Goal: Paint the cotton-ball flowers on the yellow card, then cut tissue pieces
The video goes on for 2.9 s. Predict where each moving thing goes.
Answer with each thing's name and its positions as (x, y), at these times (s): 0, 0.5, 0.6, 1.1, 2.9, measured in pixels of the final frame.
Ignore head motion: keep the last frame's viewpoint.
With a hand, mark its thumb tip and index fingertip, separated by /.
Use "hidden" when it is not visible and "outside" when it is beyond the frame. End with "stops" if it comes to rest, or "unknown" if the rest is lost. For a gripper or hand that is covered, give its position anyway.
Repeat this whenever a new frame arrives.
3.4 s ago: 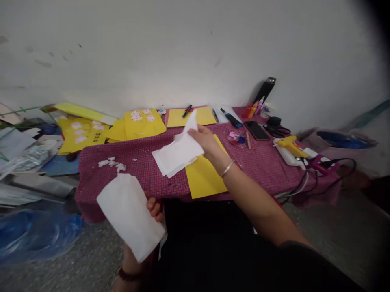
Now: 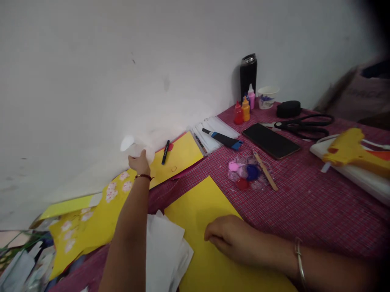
white tissue roll: (136, 149) (146, 151) stops
white tissue sheet: (162, 251) (162, 251) (162, 251) (162, 251) (218, 188)
left hand: (144, 151)/(137, 153) (145, 170)/(144, 168) (144, 189)/(144, 185) (147, 226)/(146, 213) (232, 190)/(232, 191)
right hand: (213, 239)/(203, 243) (212, 237)/(204, 240) (212, 236)/(205, 239) (214, 241)/(207, 242) (190, 196)/(182, 202)

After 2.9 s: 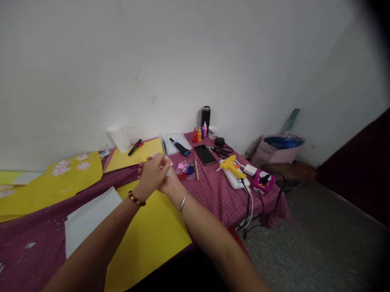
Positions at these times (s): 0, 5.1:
left hand: (169, 162)/(169, 163) (138, 194)/(140, 193)

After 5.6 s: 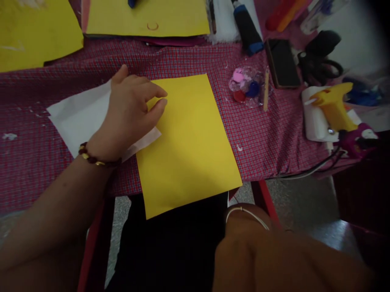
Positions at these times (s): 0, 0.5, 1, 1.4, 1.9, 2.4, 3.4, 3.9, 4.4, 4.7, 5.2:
white tissue sheet: hidden (181, 139) (148, 65) (148, 72) (148, 68) (145, 68) (146, 75) (124, 72) (148, 86) (155, 83) (156, 69)
left hand: (165, 99)/(166, 99) (154, 84)/(157, 87) (142, 79)/(140, 72) (140, 74)/(139, 89) (131, 68)/(138, 83) (121, 59)/(128, 76) (133, 68)/(134, 72) (72, 29)/(85, 54) (109, 51)/(120, 72) (130, 66)/(134, 69) (127, 64)/(123, 71)

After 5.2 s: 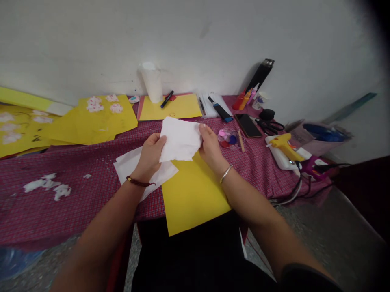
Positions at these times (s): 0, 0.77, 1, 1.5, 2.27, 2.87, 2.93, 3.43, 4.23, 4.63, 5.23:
white tissue sheet: (180, 139) (171, 143) (170, 142) (167, 140) (176, 141) (176, 134) (175, 134) (171, 156) (177, 143) (175, 152) (174, 155)
left hand: (167, 138)/(164, 140) (154, 130)/(153, 139) (154, 132)/(156, 133) (162, 142)/(159, 129) (165, 147)/(170, 144) (156, 137)/(155, 136) (155, 135)/(151, 133) (170, 144)/(167, 142) (168, 140)/(165, 134) (161, 135)/(159, 147) (163, 135)/(159, 138)
right hand: (199, 125)/(196, 130) (187, 137)/(190, 140) (187, 137)/(190, 141) (184, 143)/(182, 143) (183, 140)/(182, 149) (190, 138)/(192, 138) (193, 135)/(194, 135) (183, 144)/(180, 132) (187, 138)/(188, 138) (188, 135)/(190, 142) (187, 138)/(187, 144)

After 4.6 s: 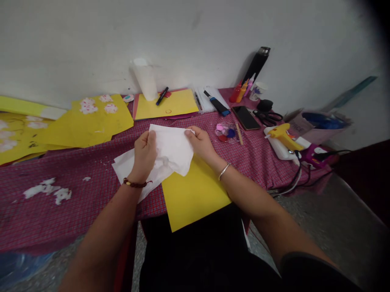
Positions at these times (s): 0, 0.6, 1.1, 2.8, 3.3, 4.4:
white tissue sheet: (172, 148) (171, 152) (170, 149) (174, 124) (170, 149) (169, 147)
left hand: (157, 132)/(155, 145) (158, 132)/(155, 135) (150, 128)/(153, 139) (160, 133)/(160, 129) (162, 142)/(162, 139) (166, 146)/(167, 139)
right hand: (184, 131)/(186, 138) (184, 134)/(184, 140) (185, 130)/(185, 136) (184, 134)/(183, 127) (188, 129)/(182, 126) (171, 148)/(171, 138)

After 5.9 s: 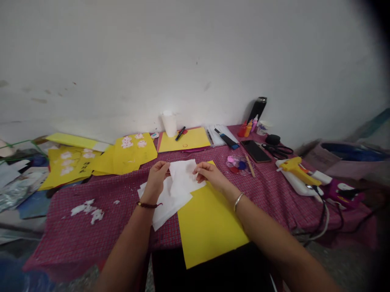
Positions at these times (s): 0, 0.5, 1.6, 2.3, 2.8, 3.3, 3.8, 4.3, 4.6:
white tissue sheet: (184, 176) (187, 173) (196, 171) (191, 165) (190, 168) (191, 169) (191, 173) (190, 172) (188, 174)
left hand: (172, 164)/(168, 168) (183, 168)/(179, 171) (184, 167)/(181, 175) (189, 171)/(186, 179) (195, 177)/(192, 183) (184, 173)/(181, 176) (186, 175)/(183, 177) (179, 170)/(176, 171) (182, 169)/(180, 166)
right hand: (195, 169)/(196, 172) (190, 169)/(193, 170) (193, 168)/(197, 171) (193, 167)/(195, 174) (192, 175)/(196, 181) (198, 170)/(201, 175) (191, 170)/(195, 176) (195, 178)/(199, 178) (194, 177)/(197, 179)

